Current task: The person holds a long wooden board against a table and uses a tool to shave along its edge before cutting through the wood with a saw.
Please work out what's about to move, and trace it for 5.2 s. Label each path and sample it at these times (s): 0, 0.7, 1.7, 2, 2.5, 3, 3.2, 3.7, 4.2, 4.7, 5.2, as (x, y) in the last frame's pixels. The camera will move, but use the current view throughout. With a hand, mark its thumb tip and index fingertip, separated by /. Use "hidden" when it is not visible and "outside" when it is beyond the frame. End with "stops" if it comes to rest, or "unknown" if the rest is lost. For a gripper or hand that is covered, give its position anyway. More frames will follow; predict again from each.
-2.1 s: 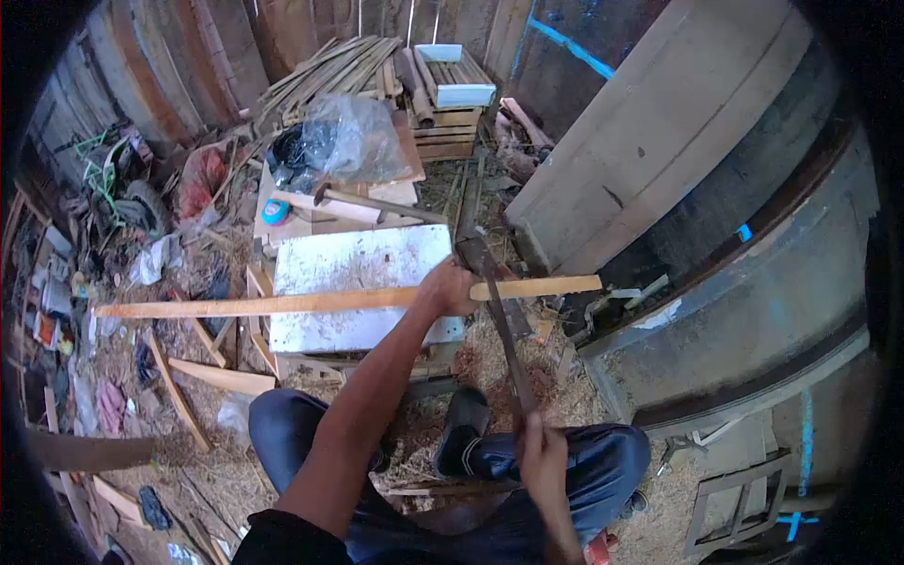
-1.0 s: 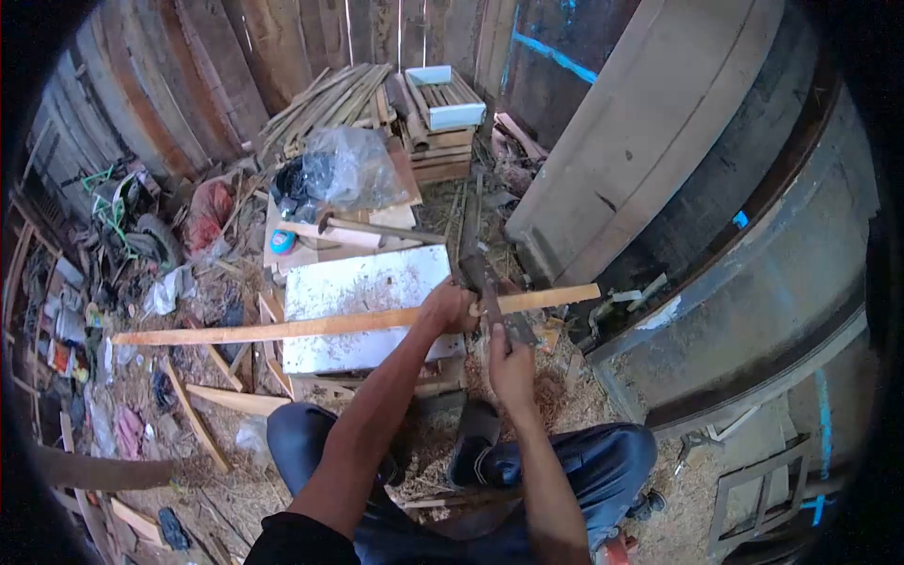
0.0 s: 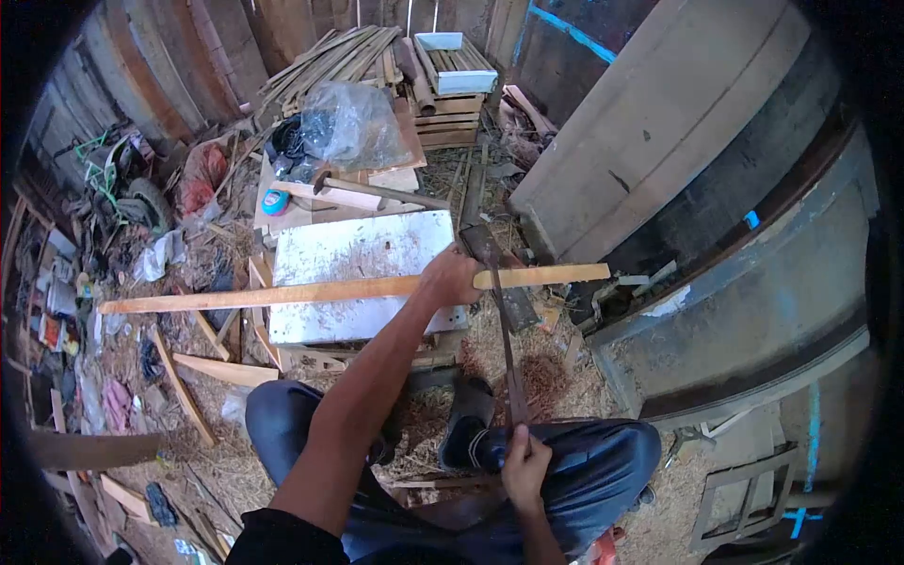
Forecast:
long wooden board: (363, 288) (360, 288) (375, 287) (382, 286) (362, 288) stops
hand saw: (508, 356) (509, 334) (515, 324) (503, 287) (504, 305) (513, 362) (500, 283) (514, 352) (510, 349) (502, 284) (501, 295)
right hand: (520, 422)/(508, 445) (520, 386)/(513, 403) (524, 363)/(517, 376) (509, 314)/(500, 331) (513, 348)/(504, 373) (529, 439)/(519, 464) (509, 318)/(503, 339) (537, 424)/(521, 452) (523, 417)/(517, 426) (521, 328)/(512, 350) (513, 326)/(509, 352)

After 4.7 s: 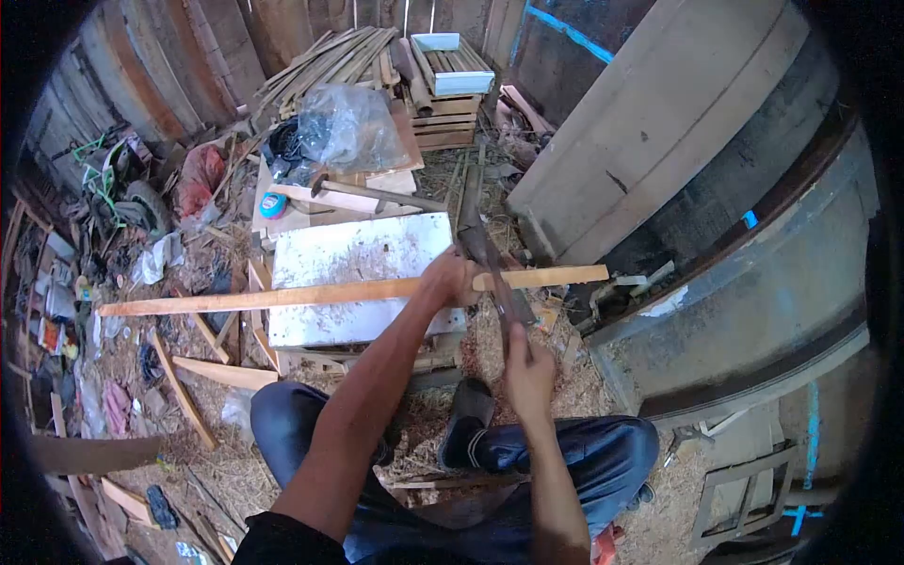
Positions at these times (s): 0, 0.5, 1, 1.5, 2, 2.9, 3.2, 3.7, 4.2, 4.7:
hand saw: (500, 287) (499, 297) (509, 361) (504, 321) (510, 349) (521, 336) (517, 368) (513, 322) (508, 316) (515, 367)
left hand: (477, 296)/(474, 278) (480, 291)/(470, 277) (470, 289)/(470, 278) (478, 289)/(476, 277) (480, 314)/(480, 291) (479, 308)/(472, 292) (483, 303)/(474, 291) (484, 299)/(466, 290) (485, 304)/(473, 293) (479, 306)/(474, 289)
right hand: (519, 330)/(511, 352) (511, 328)/(508, 354) (518, 420)/(511, 437) (511, 364)/(503, 374) (508, 398)/(505, 397) (528, 389)/(525, 411) (523, 427)/(519, 428) (521, 356)/(511, 373) (515, 348)/(510, 363) (528, 434)/(522, 452)

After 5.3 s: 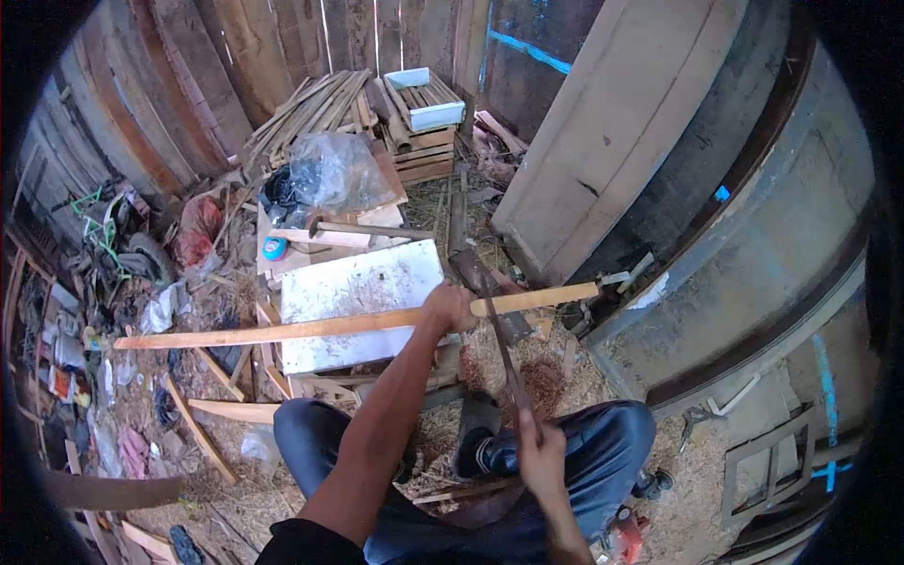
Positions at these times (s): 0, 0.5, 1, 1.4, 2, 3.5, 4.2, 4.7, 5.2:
hand saw: (506, 353) (511, 382) (496, 328) (511, 360) (495, 311) (484, 281) (485, 287) (510, 369) (486, 280)
right hand: (524, 417)/(521, 438) (527, 439)/(530, 470) (504, 354)/(506, 378) (532, 409)/(527, 439) (503, 342)/(504, 372) (500, 309)/(500, 332) (495, 312)/(500, 342) (534, 437)/(527, 468) (505, 313)/(507, 334)

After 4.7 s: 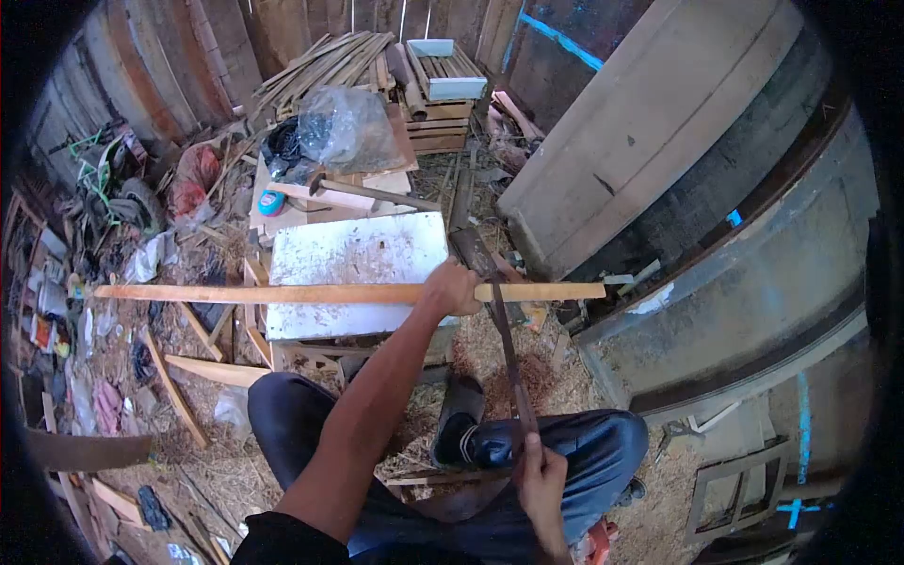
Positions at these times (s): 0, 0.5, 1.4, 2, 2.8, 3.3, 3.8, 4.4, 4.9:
hand saw: (511, 360) (495, 263) (503, 291) (497, 275) (505, 307) (505, 278) (515, 348) (502, 300) (502, 309)
right hand: (529, 435)/(517, 466) (512, 300)/(509, 323) (515, 338)/(504, 353) (512, 301)/(504, 317) (520, 340)/(512, 373) (517, 306)/(512, 326) (536, 423)/(528, 440) (528, 353)/(521, 385) (510, 358)/(506, 383)

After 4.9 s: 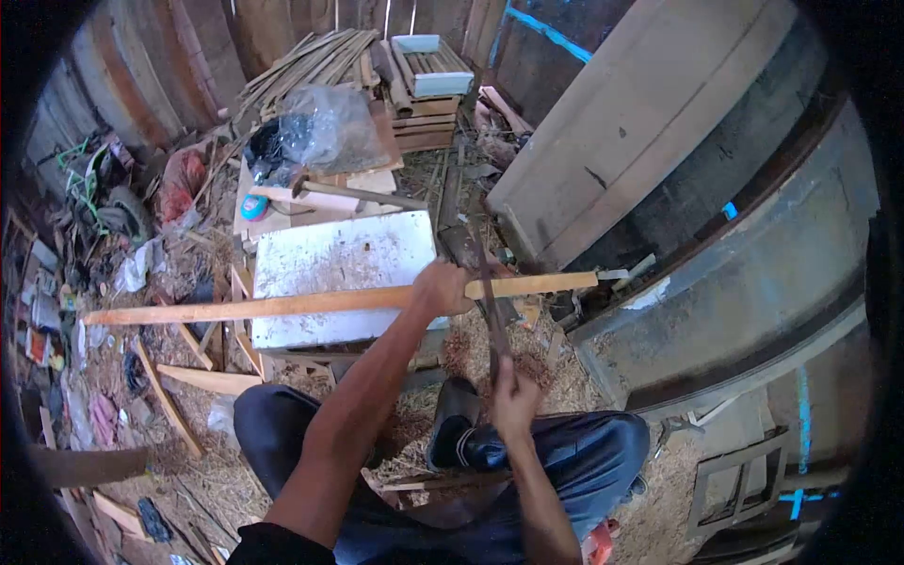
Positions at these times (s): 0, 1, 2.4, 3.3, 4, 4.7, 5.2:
hand saw: (493, 311) (489, 290) (485, 264) (524, 374) (508, 328) (499, 282) (545, 278)
left hand: (464, 304)/(456, 293) (465, 304)/(457, 287) (467, 304)/(455, 294) (469, 303)/(469, 284) (462, 295)/(462, 284) (463, 300)/(456, 293) (476, 302)/(471, 280)
right hand: (503, 362)/(499, 387) (505, 332)/(501, 364) (503, 292)/(502, 301) (530, 442)/(535, 436) (521, 379)/(515, 386) (517, 335)/(502, 365) (571, 328)/(548, 359)

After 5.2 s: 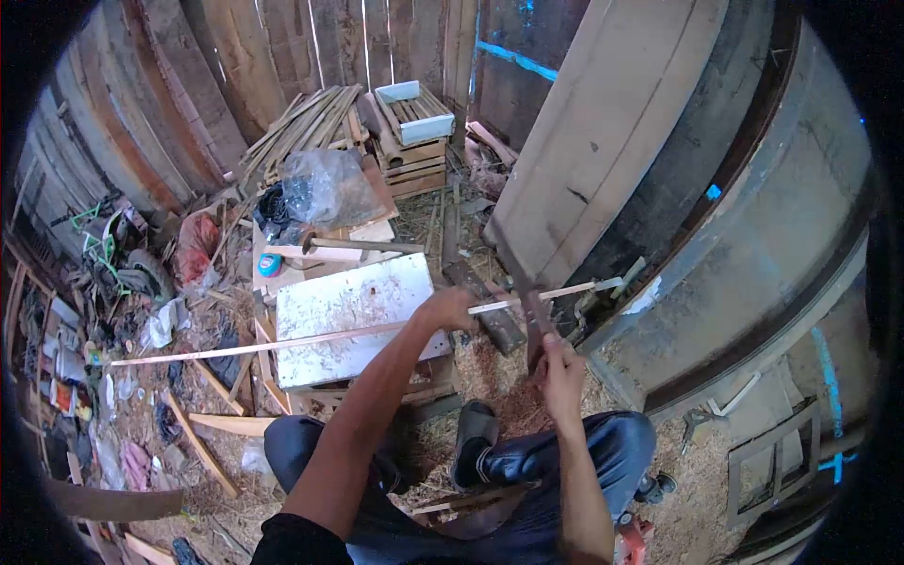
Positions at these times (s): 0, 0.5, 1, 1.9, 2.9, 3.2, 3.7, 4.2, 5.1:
long wooden board: (359, 332) (356, 332) (354, 330) (360, 330) (357, 332) (353, 328) (352, 331) (350, 348) (362, 341)
hand saw: (525, 297) (503, 314) (495, 328) (502, 361) (489, 315) (490, 331) (496, 358) (506, 347) (519, 355)
left hand: (474, 328)/(469, 309) (476, 316)/(462, 311) (476, 300)/(462, 308) (479, 308)/(458, 316) (454, 323)/(453, 321) (469, 328)/(458, 319) (467, 318)/(460, 305) (472, 323)/(467, 302) (490, 324)/(481, 304)
right hand: (554, 337)/(539, 369) (527, 361)/(524, 391) (516, 377)/(515, 407) (507, 394)/(507, 410) (501, 357)/(499, 381) (504, 371)/(503, 400) (505, 402)/(500, 426) (544, 386)/(541, 413) (539, 400)/(544, 410)

